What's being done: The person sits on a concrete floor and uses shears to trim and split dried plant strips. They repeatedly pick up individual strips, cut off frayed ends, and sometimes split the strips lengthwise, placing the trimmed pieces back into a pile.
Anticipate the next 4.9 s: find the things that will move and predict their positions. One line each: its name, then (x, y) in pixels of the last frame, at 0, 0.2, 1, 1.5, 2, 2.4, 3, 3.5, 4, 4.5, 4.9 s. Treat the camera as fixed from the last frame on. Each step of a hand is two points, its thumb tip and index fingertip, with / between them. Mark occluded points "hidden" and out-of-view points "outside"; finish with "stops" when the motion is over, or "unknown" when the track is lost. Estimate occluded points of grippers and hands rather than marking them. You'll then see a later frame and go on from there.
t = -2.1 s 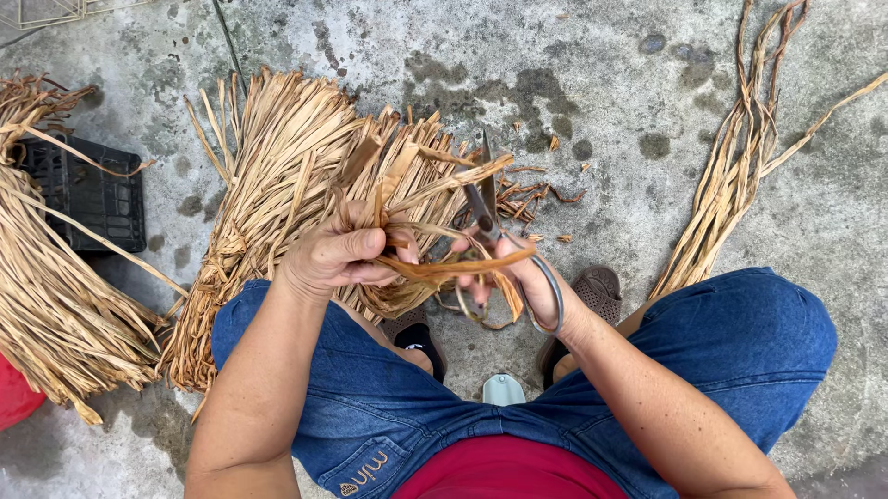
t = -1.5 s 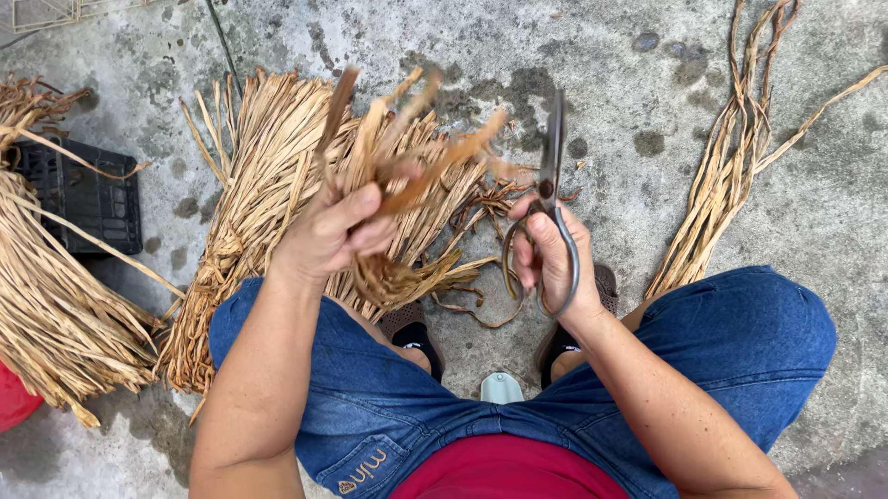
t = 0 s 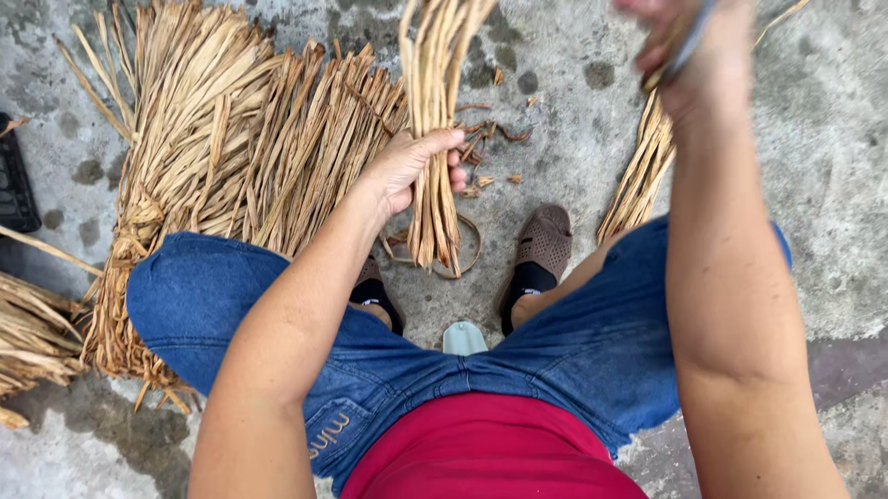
large metal shears: (680, 42) (545, 103) (624, 147) (655, 164) (663, 164) (589, 55) (513, 91) (508, 89) (464, 150) stops
bundle of long dried plant strips: (433, 132) (428, 125) (582, 119) (653, 117) (613, 108) stops
small bunch of dried plant strips: hidden hidden hidden hidden hidden hidden (340, 188) (419, 169) (437, 179) (413, 166) (414, 167)
left hand: (457, 136)/(453, 142) (450, 117)/(451, 130) (436, 122)/(454, 129) (413, 145)/(431, 150) (331, 135)/(343, 133) (353, 190)/(354, 187) (352, 178)/(345, 178) (406, 180)/(416, 175) (416, 157)/(415, 137) (409, 147)/(409, 133) (424, 152)/(413, 136)
right hand: outside/(670, 3) (531, 87)/(533, 87) unknown

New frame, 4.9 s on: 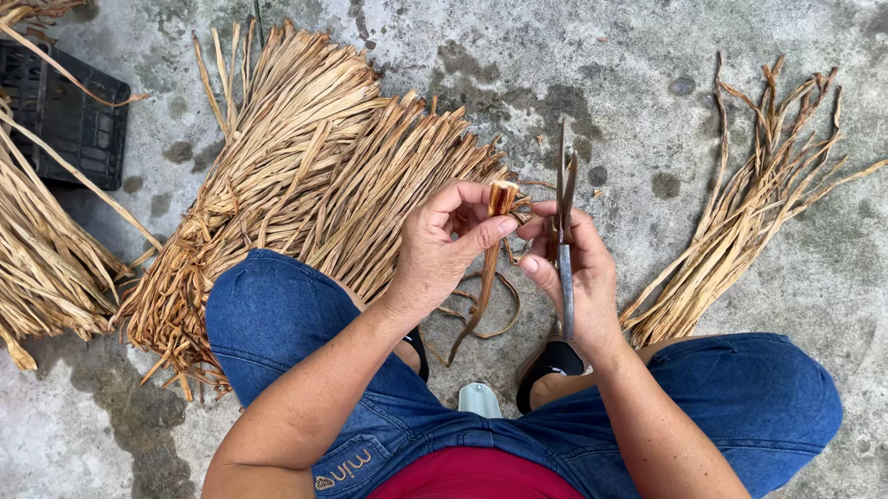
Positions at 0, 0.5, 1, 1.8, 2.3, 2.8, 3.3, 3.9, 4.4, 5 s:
large metal shears: (563, 233) (532, 246) (531, 245) (587, 215) (570, 219) (566, 208) (659, 193) (677, 209) (575, 241) (541, 253)
small bunch of dried plant strips: (493, 238) (509, 242) (507, 249) (364, 210) (383, 260) (393, 240) (453, 291) (456, 286) (456, 257) (448, 249)
left hand: (509, 224)/(500, 202) (498, 218)/(497, 203) (499, 219)/(495, 217) (369, 123)/(376, 137) (399, 217)/(384, 209) (418, 198)/(411, 198) (491, 280)/(502, 275) (490, 283)/(501, 279) (501, 246)/(512, 229) (488, 226)/(487, 209)
right hand: (515, 264)/(536, 211) (496, 276)/(529, 213) (489, 283)/(530, 220) (556, 235)/(559, 221) (542, 236)/(545, 222) (537, 223)/(541, 209) (603, 208)/(629, 179) (614, 219)/(643, 195) (522, 277)/(543, 230) (499, 288)/(531, 226)

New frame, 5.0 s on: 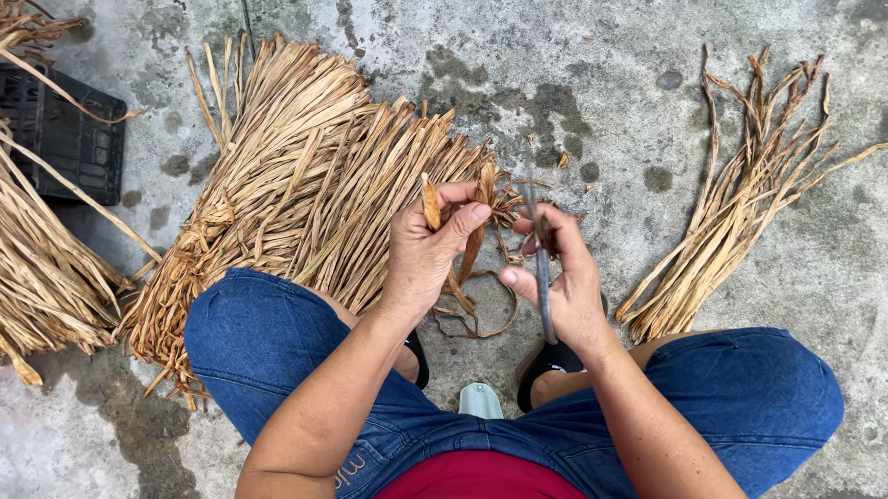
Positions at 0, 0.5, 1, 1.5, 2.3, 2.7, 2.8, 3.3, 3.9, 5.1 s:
large metal shears: (538, 238) (523, 245) (527, 244) (572, 227) (541, 215) (580, 190) (619, 190) (614, 212) (516, 248) (538, 241)
small bunch of dried plant strips: (441, 238) (457, 245) (467, 248) (391, 213) (365, 224) (429, 205) (445, 231) (454, 260) (449, 252) (429, 230)
left hand: (483, 212)/(481, 195) (495, 219)/(490, 203) (506, 223)/(501, 214) (393, 159)/(400, 154) (371, 204)/(359, 195) (458, 181)/(462, 182) (479, 212)/(486, 212) (489, 255)/(502, 242) (482, 222)/(485, 212) (433, 183)/(445, 184)
right hand: (496, 277)/(527, 212) (484, 282)/(519, 218) (490, 281)/(513, 234) (546, 243)/(544, 230) (521, 225)/(517, 218) (538, 213)/(561, 182) (556, 210)/(592, 176) (538, 247)/(576, 202) (481, 283)/(516, 220) (506, 266)/(518, 239)

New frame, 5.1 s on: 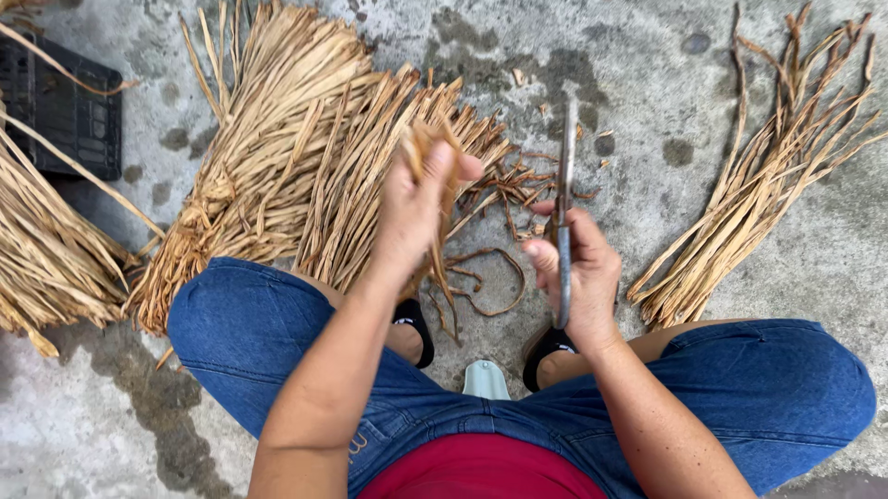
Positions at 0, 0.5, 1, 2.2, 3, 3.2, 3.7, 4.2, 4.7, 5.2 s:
large metal shears: (562, 215) (569, 204) (548, 186) (626, 207) (540, 234) (539, 234) (570, 221) (584, 196) (566, 187) (654, 172)
small bunch of dried plant strips: (434, 201) (390, 184) (401, 187) (490, 248) (472, 229) (472, 229) (439, 208) (404, 205) (418, 221) (481, 213)
left hand: (439, 145)/(454, 146) (404, 154)/(400, 162) (410, 171)/(398, 160) (539, 234)/(539, 217) (514, 203)/(511, 197) (514, 205)/(509, 198) (457, 163)/(466, 158) (413, 154)/(408, 165) (416, 173)/(406, 177) (519, 189)/(520, 185)
right hand: (523, 244)/(537, 213) (536, 227)/(544, 203) (519, 207)/(529, 183) (560, 237)/(603, 189) (495, 274)/(542, 204) (495, 275)/(543, 206) (528, 251)/(550, 217) (556, 210)/(559, 193) (544, 201)/(545, 187) (586, 191)/(632, 153)

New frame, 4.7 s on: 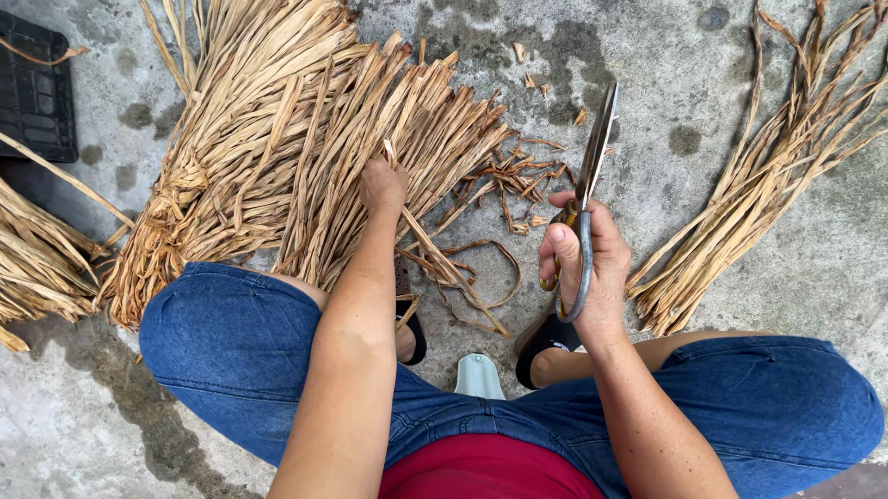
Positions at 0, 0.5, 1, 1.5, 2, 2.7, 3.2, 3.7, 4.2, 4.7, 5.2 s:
large metal shears: (580, 205) (687, 203) (650, 249) (590, 282) (542, 280) (599, 258) (602, 222) (578, 207) (623, 198) (624, 242) (570, 259)
small bunch of dried plant strips: (408, 215) (482, 229) (493, 288) (475, 275) (481, 282) (437, 240) (400, 210) (399, 212) (446, 226) (460, 274) (467, 278)
left hand: (405, 163)/(395, 167) (525, 204)/(526, 198) (543, 282)/(545, 254) (514, 251)/(515, 229) (514, 247)/(514, 229) (444, 178)/(451, 167) (410, 164)/(407, 171) (413, 185)/(401, 177) (479, 210)/(478, 206) (509, 272)/(512, 254) (513, 259)/(509, 234)
right hand: (554, 222)/(555, 202) (607, 220)/(662, 178) (565, 275)/(622, 226) (536, 306)/(585, 229) (491, 321)/(544, 246) (556, 282)/(568, 248) (573, 236)/(571, 219) (554, 218)/(550, 207) (574, 214)/(598, 185) (556, 264)/(598, 223) (520, 295)/(559, 232)

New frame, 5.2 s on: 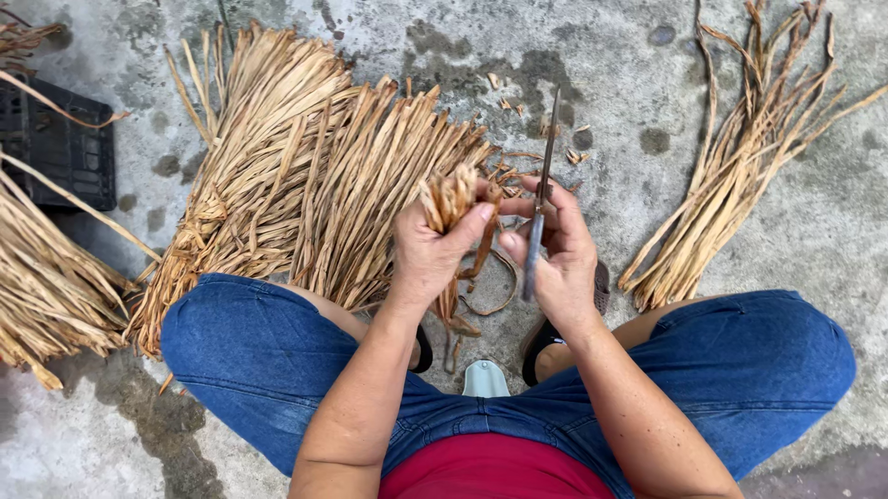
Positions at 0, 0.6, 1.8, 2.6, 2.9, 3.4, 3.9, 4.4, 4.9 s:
large metal shears: (540, 204) (498, 228) (546, 180) (600, 149) (673, 151) (618, 181) (511, 223) (511, 223) (526, 214)
small bunch of dried plant strips: (448, 229) (438, 231) (399, 206) (427, 203) (442, 249) (469, 237) (450, 231) (449, 232) (439, 221)
left hand: (487, 206)/(481, 185) (462, 196)/(461, 187) (412, 172)/(405, 180) (454, 187)/(457, 183) (472, 243)/(476, 236) (514, 218)/(506, 190) (480, 196)/(480, 180) (481, 193)/(481, 181) (468, 184)/(469, 170)
right hand: (498, 242)/(528, 183) (463, 275)/(497, 204) (517, 196)/(522, 183) (553, 167)/(579, 138) (591, 186)/(634, 139) (546, 214)/(585, 168) (474, 264)/(506, 194) (481, 256)/(502, 207) (486, 253)/(506, 210)

